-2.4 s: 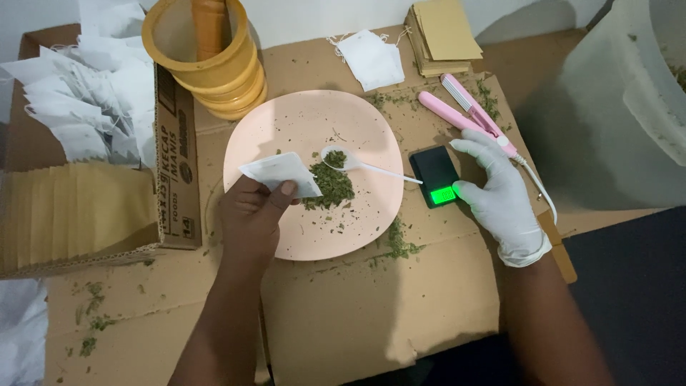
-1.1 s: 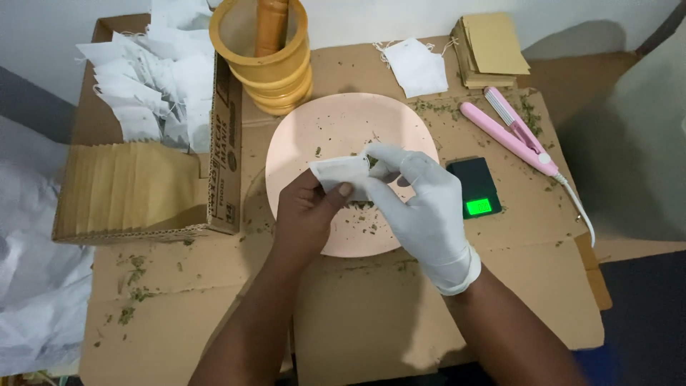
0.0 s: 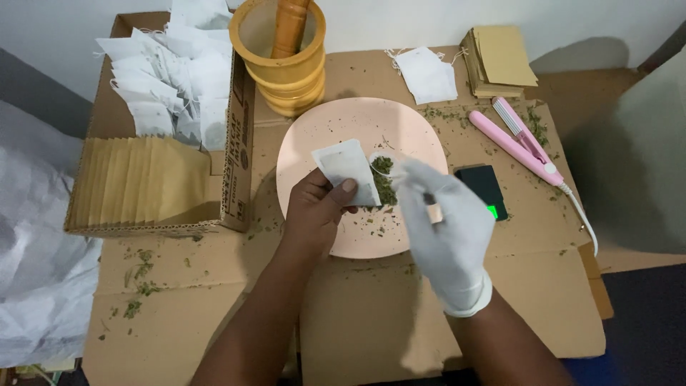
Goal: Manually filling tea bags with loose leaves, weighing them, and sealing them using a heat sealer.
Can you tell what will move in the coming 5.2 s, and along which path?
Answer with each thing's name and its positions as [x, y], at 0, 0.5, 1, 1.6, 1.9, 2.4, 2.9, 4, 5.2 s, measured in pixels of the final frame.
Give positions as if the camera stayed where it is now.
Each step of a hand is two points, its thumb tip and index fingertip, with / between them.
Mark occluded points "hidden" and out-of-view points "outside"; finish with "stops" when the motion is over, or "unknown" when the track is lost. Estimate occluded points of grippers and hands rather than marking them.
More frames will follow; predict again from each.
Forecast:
white filled tea bag: [347, 172] [356, 176] [461, 162] [500, 175] [490, 176] [484, 179] stops
right hand: [403, 184]/[402, 169] [375, 182]/[383, 155] [475, 158]/[486, 124] [509, 167]/[511, 144] [502, 170]/[504, 145] [515, 165]/[513, 150] [538, 157]/[536, 141] stops

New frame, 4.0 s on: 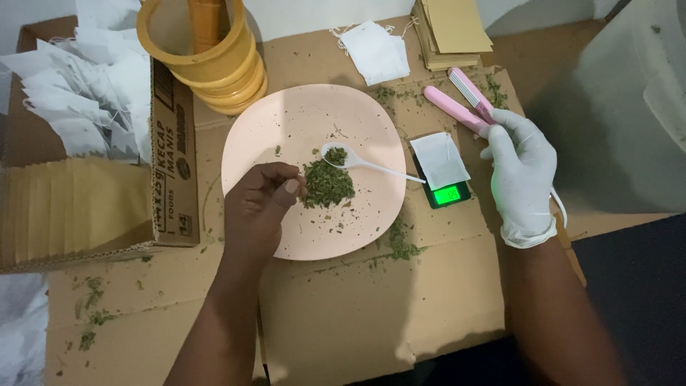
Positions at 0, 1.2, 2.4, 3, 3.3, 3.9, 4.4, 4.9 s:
white filled tea bag: [439, 160] [439, 160] [439, 160] [444, 130] [359, 186] [295, 179] [312, 185] [324, 193]
pink heat sealer: [472, 108] [472, 108] [472, 108] [472, 108] [472, 108] [467, 118] [463, 109] [352, 200]
left hand: [293, 183]/[296, 173] [296, 184]/[298, 174] [297, 185]/[299, 175] [305, 188]/[306, 178] [333, 211]/[333, 172] [285, 184]/[289, 172] [295, 191]/[302, 187] [308, 200]/[317, 193]
right hand: [493, 130]/[490, 112] [492, 129]/[488, 112] [457, 146]/[463, 128] [471, 135]/[473, 112] [393, 183]/[392, 157] [475, 139]/[483, 113] [475, 152]/[481, 101] [377, 221]/[372, 174]

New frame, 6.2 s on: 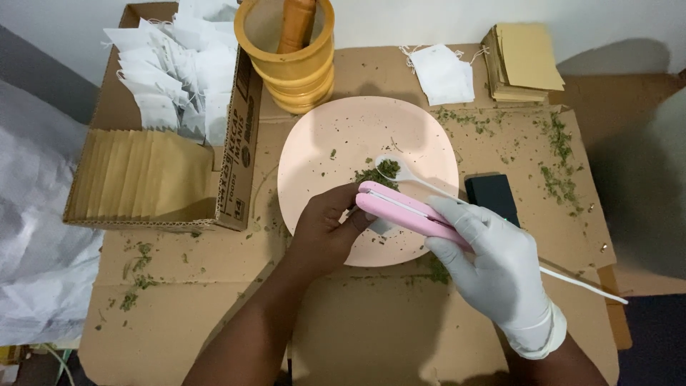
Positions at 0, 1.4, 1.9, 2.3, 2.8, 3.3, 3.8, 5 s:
white filled tea bag: [381, 223] [403, 190] [402, 191] [399, 193] [397, 195] [397, 194] [391, 198] [383, 224]
pink heat sealer: [420, 217] [451, 195] [450, 195] [447, 197] [445, 197] [445, 198] [440, 203] [424, 216]
left hand: [374, 208]/[383, 205] [344, 183]/[349, 177] [346, 185]/[350, 180] [348, 185]/[353, 181] [349, 186]/[355, 180] [351, 189]/[356, 181] [361, 199]/[363, 183] [379, 213]/[384, 208]
right hand: [435, 234]/[435, 201] [465, 210]/[464, 183] [464, 213]/[463, 183] [462, 215]/[461, 185] [461, 216]/[461, 185] [463, 216]/[459, 186] [456, 225]/[459, 191] [439, 235]/[440, 195]

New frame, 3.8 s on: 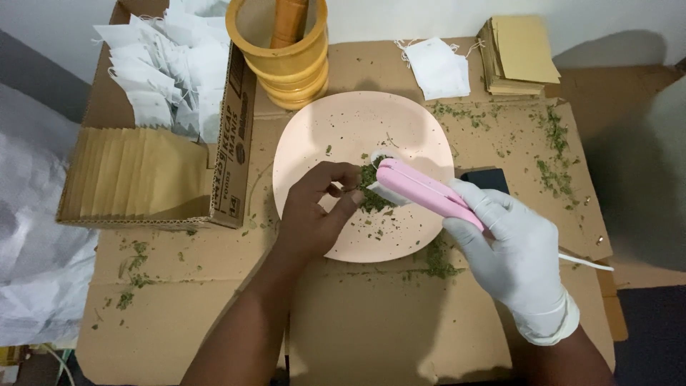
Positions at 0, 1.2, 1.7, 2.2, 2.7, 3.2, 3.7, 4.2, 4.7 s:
white filled tea bag: [387, 193] [379, 219] [373, 187] [325, 245] [318, 255] stops
pink heat sealer: [435, 196] [419, 210] [537, 149] [534, 158] [541, 164] [533, 162] stops
brown paper envelope: [524, 49] [524, 49] [524, 49] [524, 49] [524, 49] [526, 45] [532, 50] [387, 151] [365, 162]
left hand: [357, 194]/[358, 178] [374, 208]/[380, 203] [358, 193]/[359, 191] [318, 257]/[320, 257] [312, 264]/[303, 270] [302, 259]/[304, 257] [292, 261]/[292, 251] [373, 155]/[364, 117] [340, 145]/[347, 130]
right hand: [452, 219]/[455, 185] [435, 229]/[435, 189] [535, 168]/[553, 144] [527, 169]/[554, 149] [546, 163]/[565, 143] [524, 85]/[521, 61] [568, 61]/[549, 36] [423, 136]/[413, 120] [394, 171]/[384, 151]

